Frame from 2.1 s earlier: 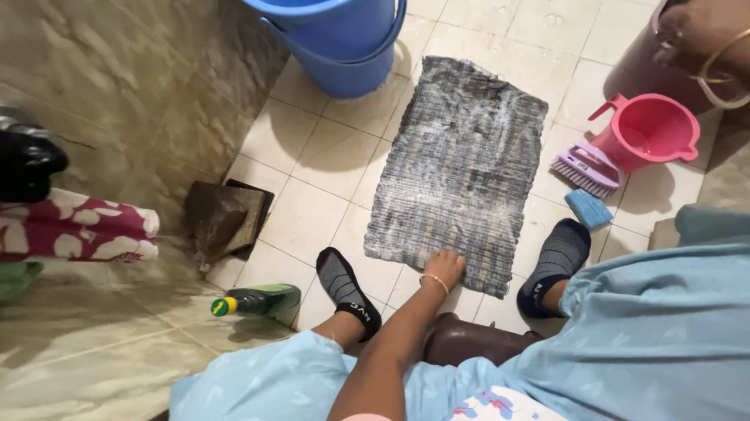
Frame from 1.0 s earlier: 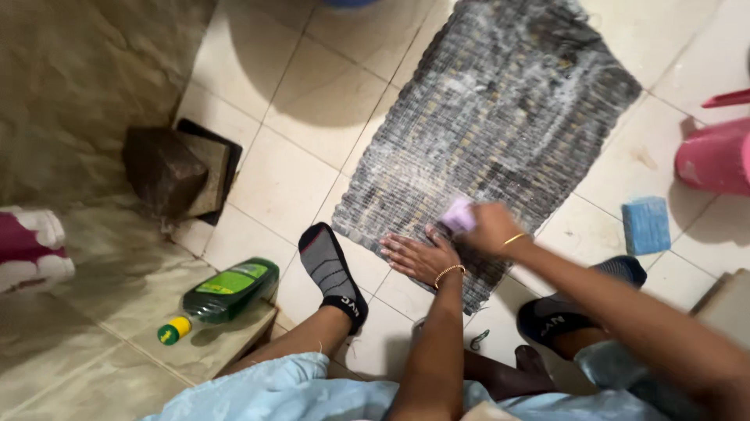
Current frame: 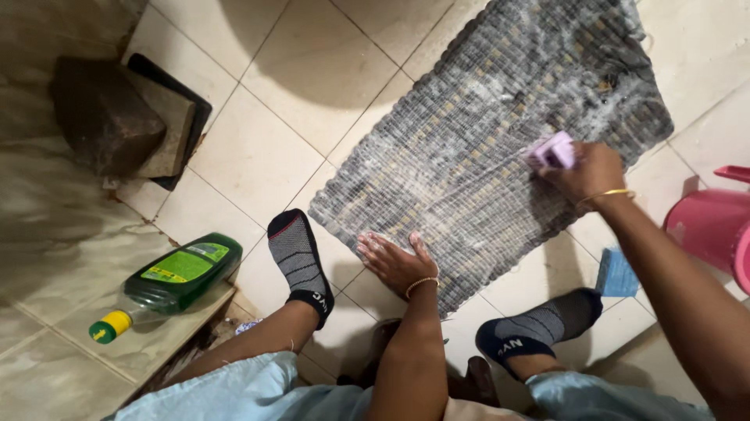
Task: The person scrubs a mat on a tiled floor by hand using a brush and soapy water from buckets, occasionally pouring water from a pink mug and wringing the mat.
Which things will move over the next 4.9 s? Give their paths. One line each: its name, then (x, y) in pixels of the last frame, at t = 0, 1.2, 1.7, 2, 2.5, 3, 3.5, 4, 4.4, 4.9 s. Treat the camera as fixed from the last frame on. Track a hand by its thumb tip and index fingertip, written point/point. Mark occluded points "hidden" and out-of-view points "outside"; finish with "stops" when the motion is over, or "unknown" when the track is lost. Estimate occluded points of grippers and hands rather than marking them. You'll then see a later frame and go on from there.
lilac scrub brush: (559, 156) (494, 108) (474, 71) (375, 195) (351, 210) (338, 212) (361, 158) (442, 59) (454, 88) (408, 131)
grey woven mat: (498, 146) (517, 151) (507, 140) (504, 130) (505, 129) (503, 129) (504, 131) (507, 135) (505, 138) (499, 121)
right hand: (527, 175)/(543, 175) (478, 132)/(495, 124) (455, 102)/(471, 98) (382, 200)/(392, 183) (358, 216)/(369, 201) (347, 210)/(355, 199) (356, 177)/(373, 165) (428, 68)/(439, 66) (437, 112)/(451, 96) (413, 142)/(420, 132)

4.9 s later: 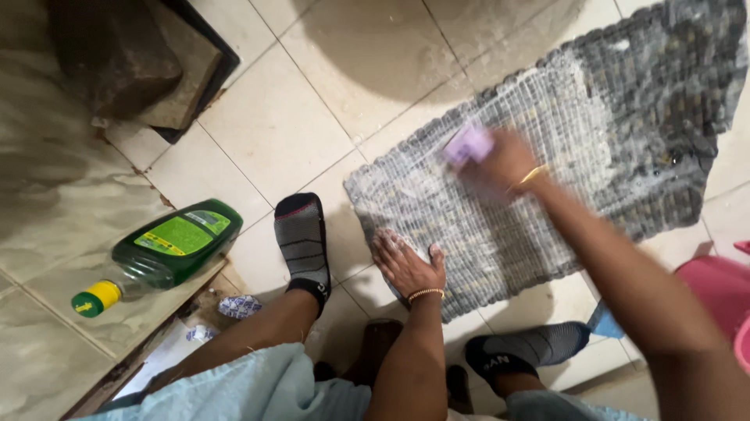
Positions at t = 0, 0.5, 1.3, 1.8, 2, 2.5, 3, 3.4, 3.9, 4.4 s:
lilac scrub brush: (472, 149) (497, 206) (457, 258) (454, 227) (460, 229) (460, 239) stops
grey woven mat: (545, 158) (533, 177) (495, 201) (487, 190) (490, 187) (489, 193) (517, 183) (517, 184) (526, 186) (534, 187)
left hand: (436, 248)/(390, 234) (430, 246)/(385, 230) (365, 170)/(361, 151) (338, 174)/(332, 169) (358, 184)/(342, 163) (422, 211)/(376, 184) (426, 208)/(384, 178) (426, 209)/(384, 179) (424, 213)/(381, 183) (420, 217)/(378, 188)
right hand: (472, 161)/(480, 152) (481, 216)/(504, 202) (430, 271)/(436, 259) (435, 244)/(454, 230) (456, 238)/(477, 212) (637, 189)/(659, 170) (628, 191)/(620, 169) (636, 188)/(626, 167) (679, 121)/(692, 114) (678, 107)/(685, 107)

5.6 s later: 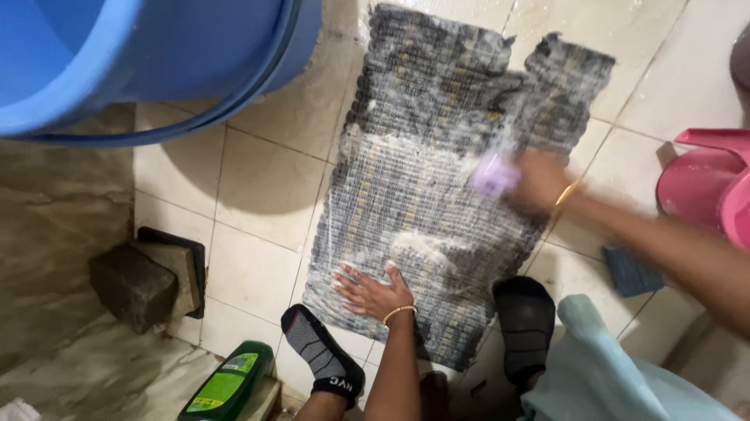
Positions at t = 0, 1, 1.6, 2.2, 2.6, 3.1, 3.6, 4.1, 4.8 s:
lilac scrub brush: (500, 179) (478, 232) (468, 227) (433, 236) (469, 76) (463, 52) (391, 214) (390, 233) (391, 229)
right hand: (506, 186)/(513, 177) (488, 244)/(485, 229) (473, 241)/(475, 231) (441, 244)/(427, 218) (443, 105)/(454, 86) (440, 115)/(448, 93) (382, 219)/(374, 199) (383, 229)/(368, 218) (382, 234)/(367, 219)

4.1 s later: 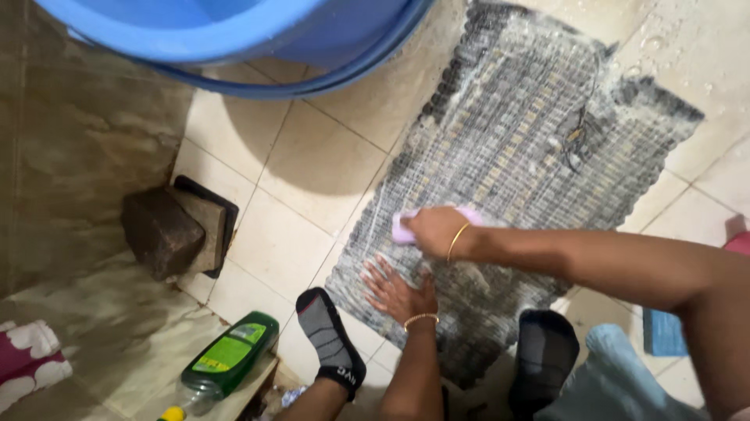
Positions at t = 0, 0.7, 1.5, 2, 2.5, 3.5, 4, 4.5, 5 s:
lilac scrub brush: (434, 225) (434, 220) (460, 139) (444, 199) (449, 203) (458, 211) (529, 121) (555, 216) (548, 43)
grey woven mat: (506, 187) (513, 186) (513, 187) (515, 184) (509, 177) (514, 191) (520, 198) (536, 218) (514, 216)
left hand: (429, 266)/(377, 258) (428, 264)/(378, 255) (429, 259)/(377, 250) (429, 259)/(377, 249) (427, 259)/(377, 249) (428, 261)/(375, 249) (428, 261)/(380, 247) (532, 235)/(547, 203) (531, 74)/(534, 33)
right hand: (433, 218)/(417, 204) (429, 224)/(415, 205) (466, 154)/(465, 135) (428, 206)/(422, 188) unknown

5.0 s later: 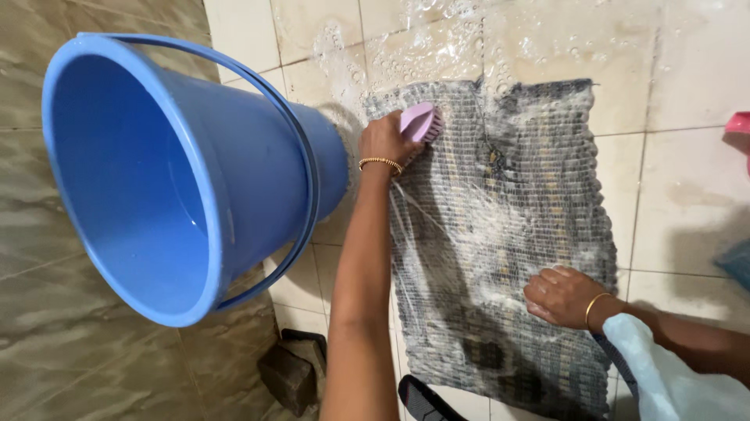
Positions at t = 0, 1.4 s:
lilac scrub brush: (416, 124) (421, 92)
left hand: (420, 149)/(403, 125) (418, 113)/(407, 93)

